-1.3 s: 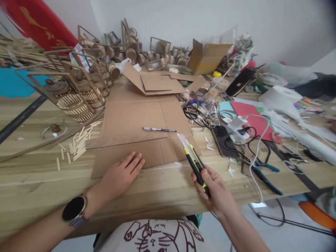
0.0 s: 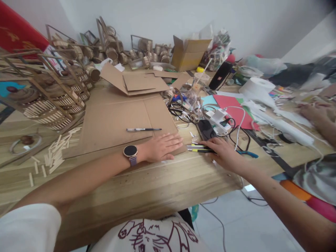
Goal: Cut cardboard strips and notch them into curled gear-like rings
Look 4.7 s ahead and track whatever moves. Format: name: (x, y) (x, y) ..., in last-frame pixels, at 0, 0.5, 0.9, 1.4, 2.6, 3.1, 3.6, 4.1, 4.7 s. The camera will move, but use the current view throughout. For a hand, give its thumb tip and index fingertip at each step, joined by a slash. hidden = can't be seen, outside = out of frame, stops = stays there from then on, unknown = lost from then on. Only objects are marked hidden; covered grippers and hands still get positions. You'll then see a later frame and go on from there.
yellow and black utility knife: (202, 148) (202, 154) (200, 160) (183, 170) (170, 177) (167, 178) (163, 181) (178, 180) (186, 170)
left hand: (176, 158)/(182, 144) (174, 160)/(180, 147) (174, 158)/(180, 147) (163, 148)/(170, 141) (135, 155)/(145, 151) (136, 154)/(145, 151) (136, 154)/(145, 150) (124, 152)/(135, 143) (91, 159)/(102, 145)
right hand: (207, 151)/(198, 143) (205, 157)/(198, 149) (203, 164)/(197, 156) (183, 174)/(178, 161) (170, 183)/(168, 168) (168, 183)/(166, 169) (163, 187)/(160, 171) (179, 187)/(178, 174) (184, 175)/(185, 164)

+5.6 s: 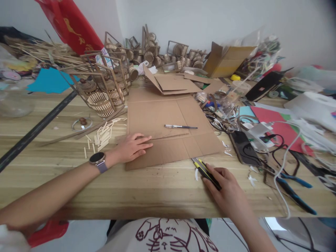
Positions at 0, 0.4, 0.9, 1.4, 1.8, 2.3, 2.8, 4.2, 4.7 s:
yellow and black utility knife: (206, 173) (206, 175) (194, 179) (191, 178) (183, 180) (179, 180) (172, 182) (163, 186) (157, 184)
right hand: (206, 177)/(204, 165) (206, 178)/(203, 166) (195, 182)/(192, 169) (191, 184)/(189, 170) (186, 186)/(183, 170) (182, 186)/(178, 170) (177, 188)/(172, 172) (171, 191)/(164, 176) (164, 190)/(159, 174)

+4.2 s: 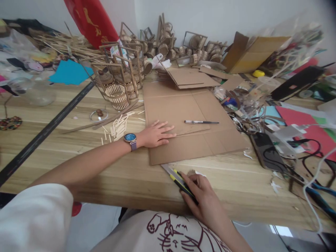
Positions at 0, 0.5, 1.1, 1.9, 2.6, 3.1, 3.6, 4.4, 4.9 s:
yellow and black utility knife: (180, 182) (171, 181) (165, 179) (190, 182) stops
large flat cardboard sheet: (186, 122) (186, 122) (186, 122) (193, 120) (190, 117) (187, 115) (185, 104) (197, 91) (197, 91)
long cardboard strip: hidden hidden hidden hidden (190, 155) (190, 155) (190, 155) (190, 159) (194, 131)
black and clear pen: (201, 122) (201, 122) (201, 122) (201, 122) (201, 122) (200, 116) (196, 104) stops
right hand: (185, 188)/(178, 172) (178, 186)/(173, 170) (175, 184)/(167, 170) (227, 150)/(222, 147) (225, 120)/(227, 122) (227, 118)/(224, 124) (217, 115)/(219, 113) (213, 158)/(206, 156) (215, 130)/(211, 132)

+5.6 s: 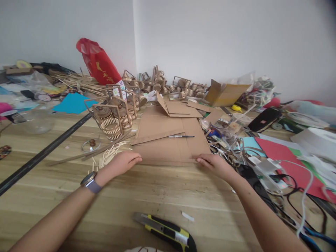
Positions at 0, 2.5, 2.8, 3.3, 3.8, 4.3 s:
long cardboard strip: (168, 160) (153, 140) stops
folded cardboard with flaps: (171, 108) (170, 112) (168, 124) (163, 136) (163, 137) (169, 136)
small rectangular cardboard piece: (177, 108) (179, 110) (179, 122) (176, 133) (178, 135) (211, 139)
right hand: (197, 158)/(197, 164) (177, 130)/(177, 125) (181, 147)/(181, 147) (183, 148)/(189, 142) (182, 148)/(189, 136) (220, 147)/(221, 144)

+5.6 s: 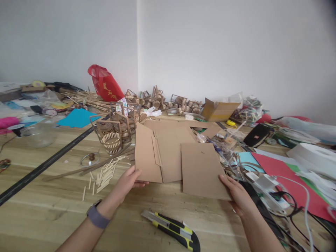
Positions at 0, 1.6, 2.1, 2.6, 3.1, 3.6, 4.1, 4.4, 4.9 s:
yellow and black utility knife: (172, 229) (172, 229) (172, 229) outside (181, 217) (183, 169) stops
folded cardboard with flaps: (167, 150) (171, 140) (182, 132) stops
small rectangular cardboard piece: (204, 169) (215, 163) (208, 177) (183, 196) (176, 201) (175, 211) (168, 212) stops
left hand: (145, 170)/(145, 168) (154, 146)/(156, 144) (168, 207)/(171, 193) outside/(171, 246) (169, 220)/(171, 212) (154, 213)/(155, 191) (149, 222)/(147, 201) (148, 191)/(148, 193) (125, 171)/(124, 176)
right hand: (216, 176)/(213, 173) (221, 183)/(210, 178) (225, 178)/(216, 181) (194, 176)/(194, 181) (183, 232)/(173, 204) (189, 177)/(186, 167) (188, 193)/(185, 184) (184, 207)/(180, 196) (182, 207)/(179, 195)

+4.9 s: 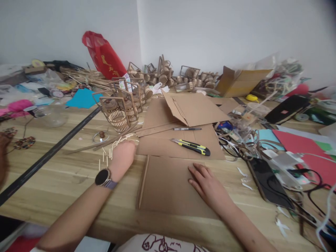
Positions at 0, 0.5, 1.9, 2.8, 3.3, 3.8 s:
large flat cardboard sheet: (172, 135) (172, 135) (172, 135) (172, 135) (174, 134) (175, 128)
long cardboard strip: (160, 130) (165, 129) (176, 193) (173, 196) stops
left hand: (134, 148)/(134, 151) (150, 136)/(149, 132) (140, 194)/(151, 183) (142, 201)/(152, 179) unknown
right hand: (190, 179)/(187, 169) (189, 178)/(186, 168) (207, 216)/(200, 184) (209, 197)/(202, 179) (210, 134)/(213, 133) (210, 131)/(214, 129)

